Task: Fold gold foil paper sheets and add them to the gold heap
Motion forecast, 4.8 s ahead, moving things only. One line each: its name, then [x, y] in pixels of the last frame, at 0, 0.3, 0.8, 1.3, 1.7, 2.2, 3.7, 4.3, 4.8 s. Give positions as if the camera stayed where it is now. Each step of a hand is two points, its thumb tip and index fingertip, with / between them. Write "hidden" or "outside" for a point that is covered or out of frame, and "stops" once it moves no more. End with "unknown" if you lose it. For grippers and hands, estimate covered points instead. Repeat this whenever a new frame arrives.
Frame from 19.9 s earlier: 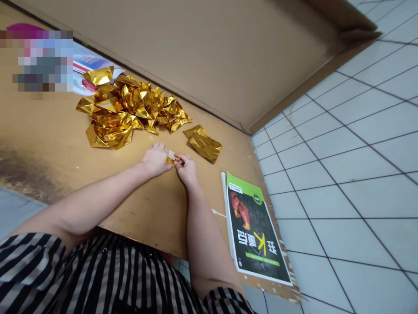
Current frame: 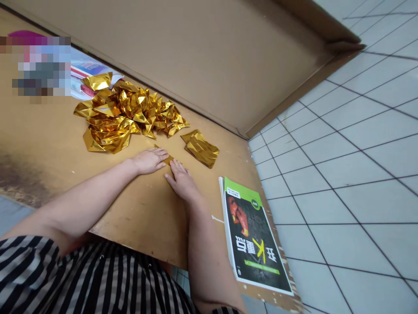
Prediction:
right hand: [163, 174]/[166, 161] [177, 165]/[172, 164] [160, 167]/[162, 155] [167, 167]/[165, 158] [175, 165]/[170, 161] [179, 165]/[172, 162] [157, 168]/[161, 155] [159, 168]/[163, 156] [162, 173]/[168, 160]

